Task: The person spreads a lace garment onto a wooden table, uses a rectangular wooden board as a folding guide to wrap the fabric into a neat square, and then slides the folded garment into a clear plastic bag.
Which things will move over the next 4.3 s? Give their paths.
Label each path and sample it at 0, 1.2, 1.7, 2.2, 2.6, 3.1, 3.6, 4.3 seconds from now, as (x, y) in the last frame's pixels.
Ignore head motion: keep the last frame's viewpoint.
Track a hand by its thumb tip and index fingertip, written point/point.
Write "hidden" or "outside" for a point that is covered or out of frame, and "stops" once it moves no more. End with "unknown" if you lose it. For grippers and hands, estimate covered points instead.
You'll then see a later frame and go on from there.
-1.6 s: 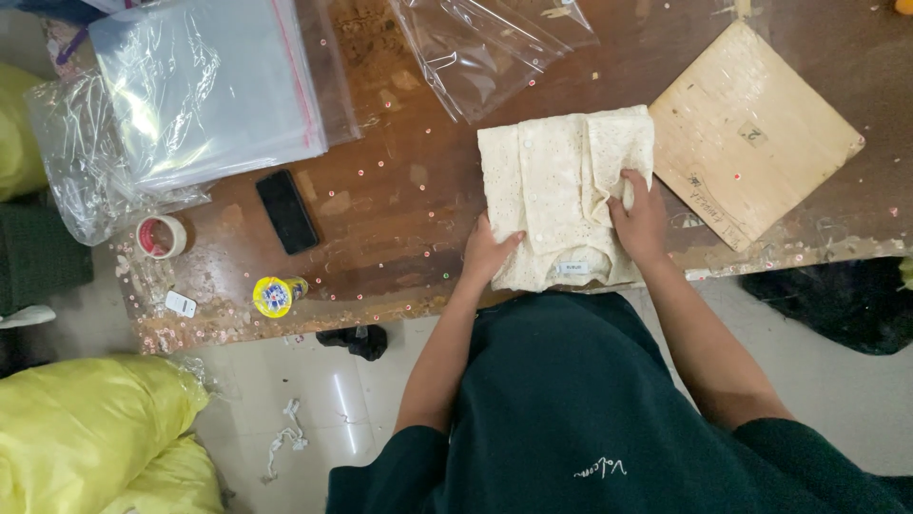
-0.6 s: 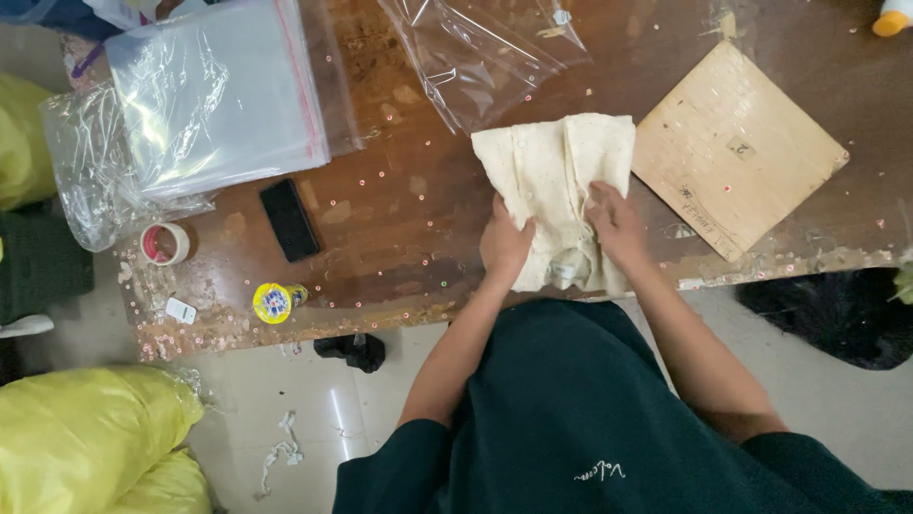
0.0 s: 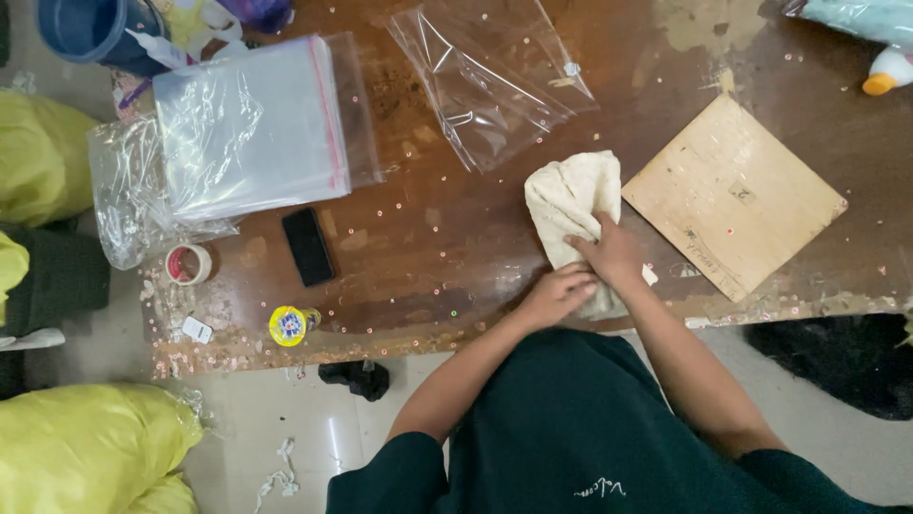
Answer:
cream folded garment: (578, 226) (606, 241) (549, 287) (587, 262) (576, 261) (576, 244) (581, 232) (568, 209)
clear plastic bag: (492, 79) (440, 150) (458, 185) (465, 204) (489, 191) (555, 122) (578, 108) (552, 183)
left hand: (584, 282)/(593, 269) (493, 246)/(494, 222) (488, 222)/(505, 208) (529, 244)/(542, 222) (578, 231)/(578, 223) (591, 234)/(595, 216) (510, 203)/(497, 168) (626, 281)/(617, 234)
right hand: (565, 236)/(591, 220) (596, 249)/(626, 243) (561, 306)/(550, 283) (577, 268)/(589, 243) (564, 263)/(579, 248) (578, 248)/(591, 236) (582, 232)/(596, 238) (561, 230)/(574, 211)

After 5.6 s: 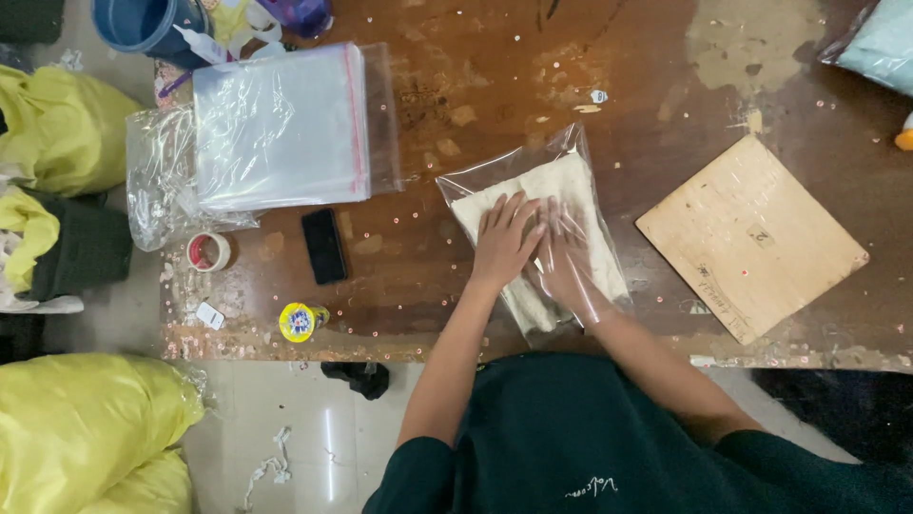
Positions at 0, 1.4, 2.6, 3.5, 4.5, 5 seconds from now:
cream folded garment: (539, 236) (537, 232) (544, 179) (544, 197) stops
clear plastic bag: (535, 228) (533, 230) (546, 190) (547, 207) (537, 207) (541, 217)
left hand: (539, 228)/(532, 205) (542, 272)/(521, 243) (514, 298)/(510, 259) (500, 305)/(489, 287) (465, 280)/(473, 290) (469, 313)/(486, 291)
right hand: (529, 236)/(550, 206) (578, 279)/(596, 252) (598, 291)/(614, 274) (524, 312)/(522, 293) (801, 249)/(802, 247) (614, 303)/(598, 280)

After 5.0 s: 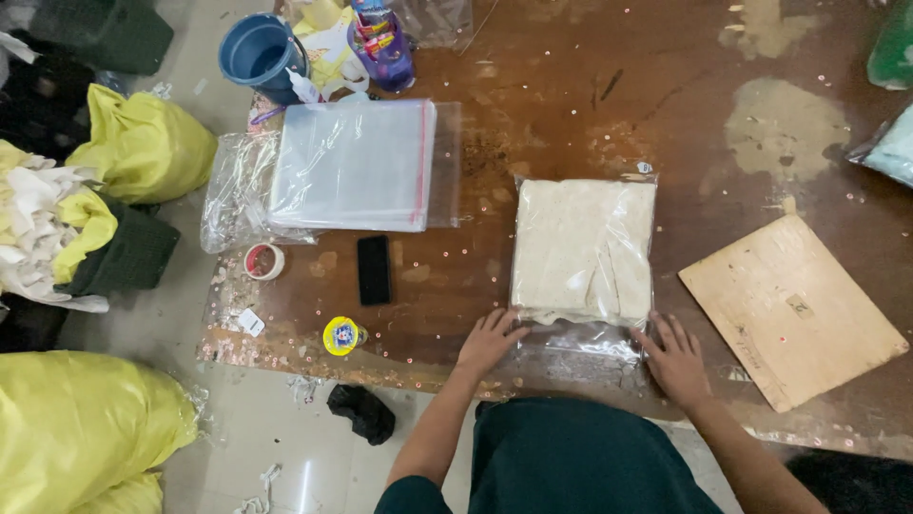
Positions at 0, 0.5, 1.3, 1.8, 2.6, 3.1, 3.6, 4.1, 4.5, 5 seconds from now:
cream folded garment: (583, 251) (585, 257) (608, 239) (597, 260) (601, 247) (600, 267) (594, 275) hidden hidden hidden
clear plastic bag: (583, 263) (586, 257) (608, 239) (597, 261) (601, 246) (600, 264) (594, 274) hidden hidden hidden
left hand: (506, 346)/(525, 327) (517, 317)/(511, 318) (609, 312)/(610, 304) (584, 278)/(578, 255) (593, 259)/(592, 236) (590, 274)/(591, 247) (579, 277)/(581, 253) (567, 301)/(568, 278) (574, 316)/(573, 285) (581, 326)/(572, 289)
right hand: (648, 354)/(634, 328) (652, 324)/(650, 324) (612, 322)/(632, 306) (597, 313)/(599, 301) (597, 270)/(604, 240) (594, 295)/(602, 264) (583, 359)/(556, 342) (600, 131)/(601, 111) (585, 353)/(586, 318) (603, 369)/(603, 333)

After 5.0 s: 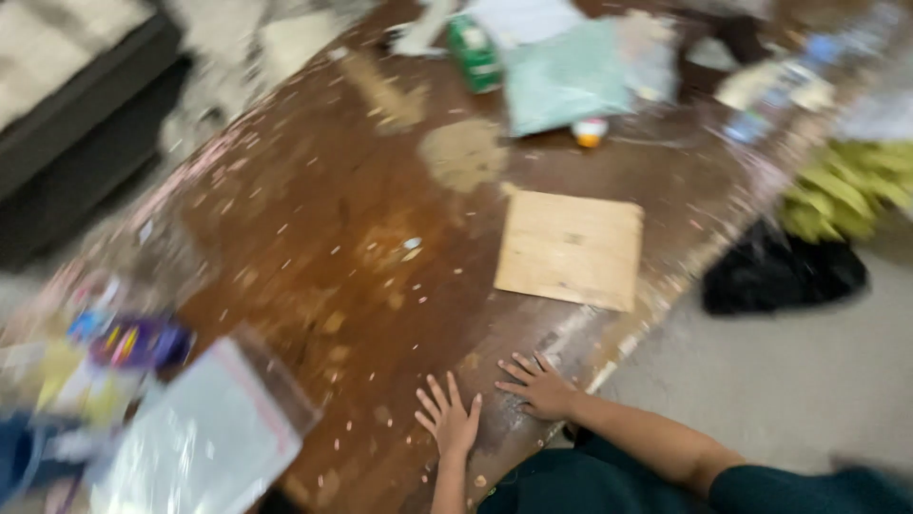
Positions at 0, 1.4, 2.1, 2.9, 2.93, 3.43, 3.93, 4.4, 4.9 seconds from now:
beige floral lace garment: hidden outside outside outside outside outside outside outside (398, 274)
left hand: (477, 393)/(447, 372) outside outside outside outside outside outside outside outside/(28, 448)
right hand: (520, 407)/(495, 382) outside outside outside outside outside outside (912, 468)/(900, 452) unknown

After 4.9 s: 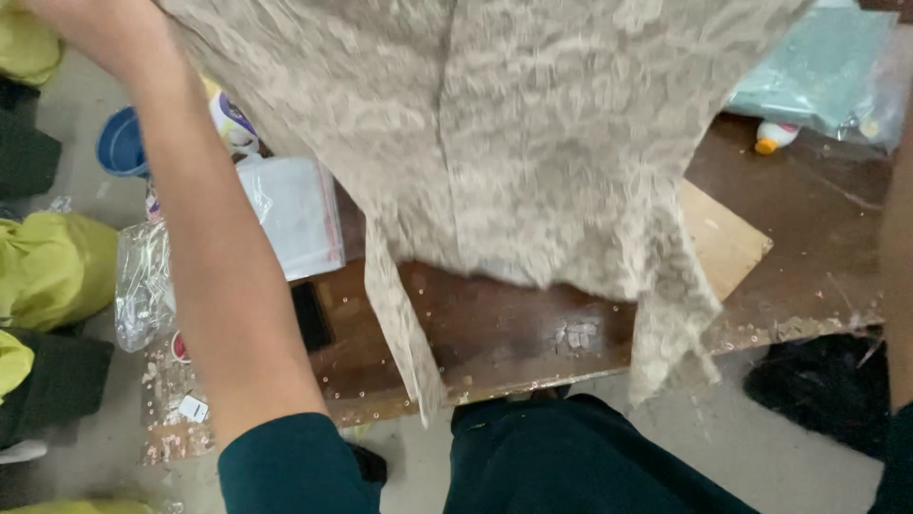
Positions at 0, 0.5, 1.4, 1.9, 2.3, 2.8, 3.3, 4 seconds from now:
beige floral lace garment: (499, 143) (531, 65) (529, 202) (531, 218) stops
rectangular wooden board: (720, 240) (720, 240) (720, 240) (720, 240) (720, 240) (720, 240) (714, 216) (624, 166)
left hand: (169, 52)/(187, 87) (243, 185)/(260, 201) (419, 325)/(420, 328) (414, 331)/(406, 342) (520, 309)/(511, 283) (551, 331)/(556, 304) (550, 327)/(555, 299) (522, 251)/(520, 243)

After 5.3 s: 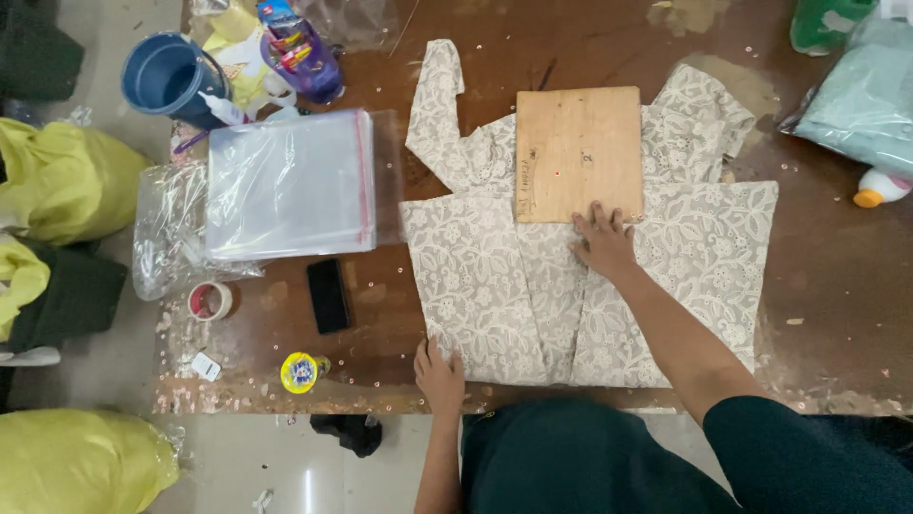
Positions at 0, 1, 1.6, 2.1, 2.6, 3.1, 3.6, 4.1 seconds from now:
beige floral lace garment: (585, 250) (593, 255) (606, 241) (601, 238) (640, 248) (640, 254) (625, 251) (626, 261)
left hand: (454, 354)/(433, 336) (487, 339)/(494, 324) (516, 315)/(516, 306) (474, 322)/(452, 297) (590, 334)/(573, 295) (569, 380)/(564, 336) (505, 374)/(520, 361) (533, 402)/(555, 372)
right hand: (573, 244)/(575, 215) (453, 296)/(458, 276) (562, 251)/(577, 235) (426, 200)/(441, 173) (592, 245)/(606, 232) (585, 362)/(590, 365) (563, 358)/(568, 349) (561, 250)/(561, 246)

